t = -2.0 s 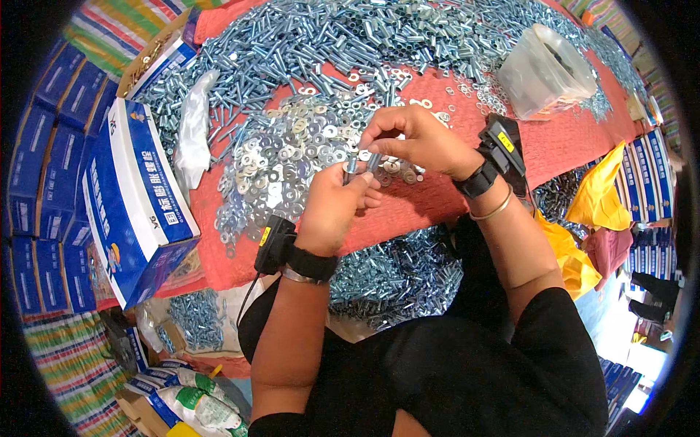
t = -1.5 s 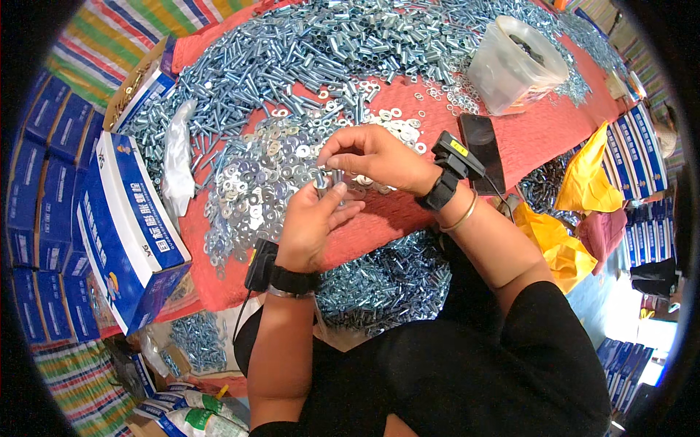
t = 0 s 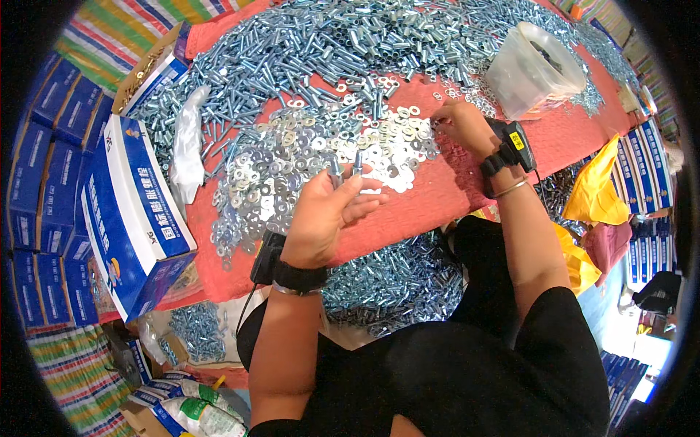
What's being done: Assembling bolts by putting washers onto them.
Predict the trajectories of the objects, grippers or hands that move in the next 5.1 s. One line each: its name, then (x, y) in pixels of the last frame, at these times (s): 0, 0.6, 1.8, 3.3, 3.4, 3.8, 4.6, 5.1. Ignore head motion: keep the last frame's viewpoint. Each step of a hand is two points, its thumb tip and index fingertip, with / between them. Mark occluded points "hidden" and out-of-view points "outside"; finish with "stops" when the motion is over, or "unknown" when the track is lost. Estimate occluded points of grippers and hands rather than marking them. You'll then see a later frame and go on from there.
small bunch of steel bolts: (347, 168) (351, 173) hidden (328, 169) (330, 170) (341, 169) (345, 173) (357, 179)
left hand: (356, 176)/(363, 170) (360, 181)/(366, 177) (355, 182)/(362, 181) (335, 175)/(343, 174) (337, 175)/(344, 174) (347, 176)/(353, 174) (352, 181)/(358, 182) (364, 188)/(367, 187)
right hand: (440, 127)/(434, 120) (423, 125)/(419, 121) (394, 101)/(394, 105) (442, 116)/(443, 110) (443, 115)/(444, 110) (441, 115)/(444, 107) (417, 125)/(415, 119) (383, 173)/(372, 161)

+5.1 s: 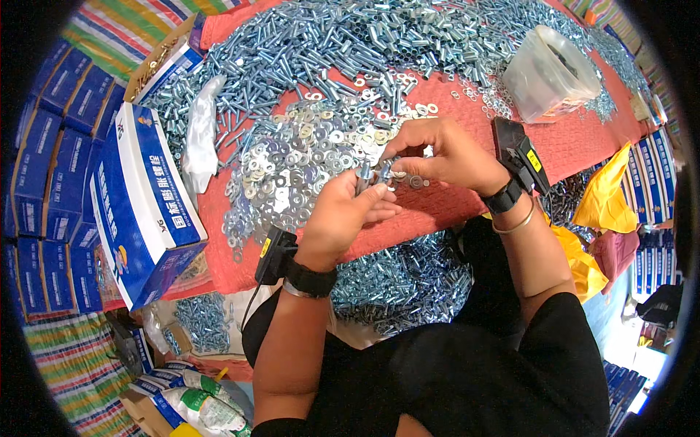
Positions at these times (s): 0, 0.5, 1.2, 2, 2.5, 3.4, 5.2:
small bunch of steel bolts: (374, 174) (378, 174) (377, 175) (372, 175) (363, 173) (350, 173) (333, 184)
left hand: (381, 183)/(383, 182) (384, 187)/(388, 182) (382, 183)/(383, 176) (376, 187)/(379, 184) (373, 185)/(373, 186) (364, 180)/(364, 180) (351, 199)/(361, 190)
right hand: (401, 168)/(391, 156) (403, 174)/(392, 158) (385, 157)/(387, 158) (398, 173)/(387, 162) (389, 164)/(379, 157) (397, 130)/(396, 169) (404, 107)/(405, 101)

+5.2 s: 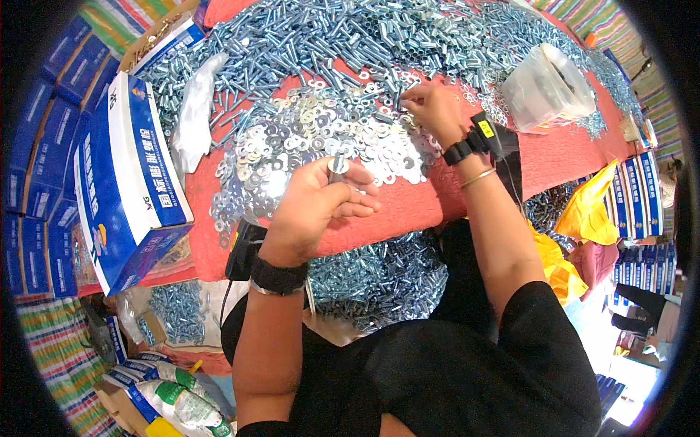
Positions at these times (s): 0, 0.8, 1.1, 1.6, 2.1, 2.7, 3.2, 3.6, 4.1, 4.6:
small bunch of steel bolts: (338, 170) (338, 168) (341, 168) (351, 166) (377, 172) (371, 166) (363, 165) (360, 173) hidden hidden
left hand: (355, 186)/(365, 179) (355, 186)/(365, 177) (356, 187)/(367, 176) (361, 185)/(372, 175) (378, 191)/(389, 184) (353, 149)/(366, 154) (335, 148)/(344, 150) (332, 149)/(337, 150) (320, 148)/(322, 146) (305, 153)/(309, 152)
right hand: (406, 105)/(407, 99) (431, 97)/(438, 92) (453, 96)/(456, 92) (456, 98)/(461, 98) (400, 167)/(392, 156) (390, 164)/(380, 153) (378, 174)/(367, 155) (371, 173)/(365, 162) (389, 154)/(365, 159) (384, 158)/(354, 172)

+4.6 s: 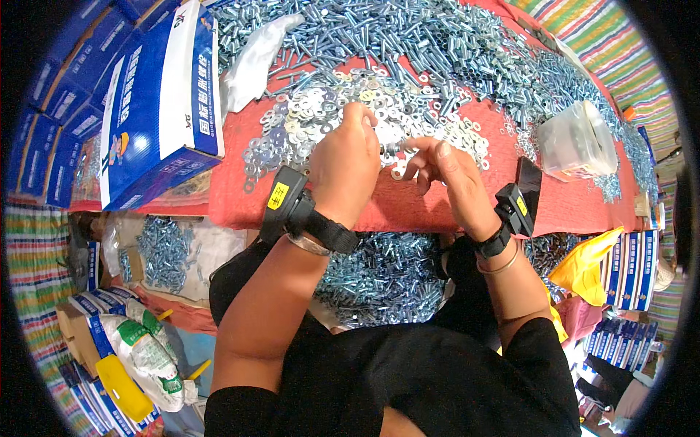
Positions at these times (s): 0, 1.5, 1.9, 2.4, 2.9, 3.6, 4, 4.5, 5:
left hand: (365, 122)/(367, 123) (174, 222)/(164, 205) (266, 149)/(277, 172) (278, 142)/(284, 161) (247, 134)/(262, 144) (229, 147)/(234, 128) (109, 192)/(100, 147) unknown
right hand: (440, 145)/(404, 153) (457, 187)/(467, 183) (429, 231)/(426, 231) (423, 247)/(426, 241) (413, 261)/(417, 253) (431, 282)/(433, 274) (535, 328)/(540, 310) (578, 341)/(584, 315) (399, 245)/(396, 236)

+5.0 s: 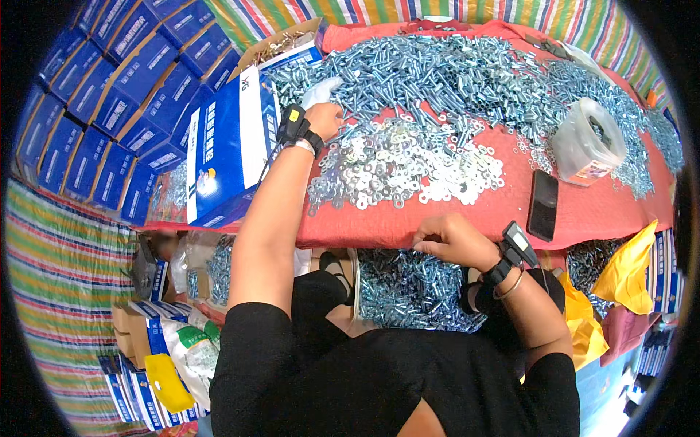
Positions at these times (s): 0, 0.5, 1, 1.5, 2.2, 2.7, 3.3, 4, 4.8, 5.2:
small bunch of steel bolts: hidden hidden hidden hidden (370, 159) (392, 155) (410, 148) (398, 153) (409, 167) (430, 169)
left hand: (341, 120)/(340, 117) (333, 139)/(336, 126) (337, 139)/(330, 141) (337, 126)/(333, 126) (365, 152)/(364, 149) (386, 147)/(389, 145) (399, 138)/(408, 138) (392, 146)/(397, 151) (410, 161)/(416, 163) (432, 170)/(433, 171)
right hand: (421, 250)/(420, 244) (406, 239)/(406, 238) (399, 243)/(401, 242) (399, 235)/(401, 233) (412, 151)/(406, 150) (398, 163)/(400, 167) (417, 144)/(415, 143) (410, 150)/(412, 143) (415, 160)/(412, 155) (439, 144)/(435, 138)

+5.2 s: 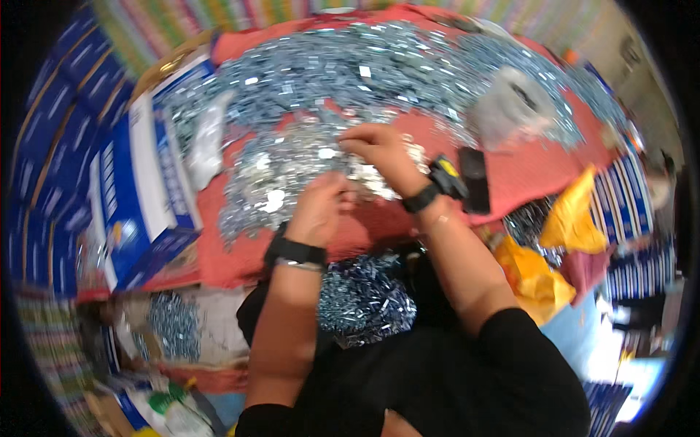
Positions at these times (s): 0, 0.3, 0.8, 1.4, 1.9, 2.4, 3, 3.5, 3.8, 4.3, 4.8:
small bunch of steel bolts: (340, 175) (319, 166) (289, 167) (276, 164) (309, 163) (326, 168) (324, 169) (329, 169) (329, 168) (325, 170) (320, 171)
left hand: (342, 175)/(344, 176) (326, 171)/(331, 168) (292, 169)/(295, 164) (280, 167)/(284, 161) (319, 170)/(323, 168) (334, 173)/(338, 174) (333, 173)/(337, 173) (338, 172)/(342, 173) (339, 170)/(340, 172) (333, 175)/(339, 176) (329, 175)/(333, 177)
right hand: (345, 146)/(339, 141) (348, 141)/(344, 131) (364, 127)/(360, 121) (399, 125)/(398, 122) (364, 137)/(364, 131) (361, 139)/(363, 135) (399, 132)/(404, 125) (399, 142)/(398, 137) (401, 139)/(401, 136) (398, 138)/(399, 134) (398, 132)/(398, 130)

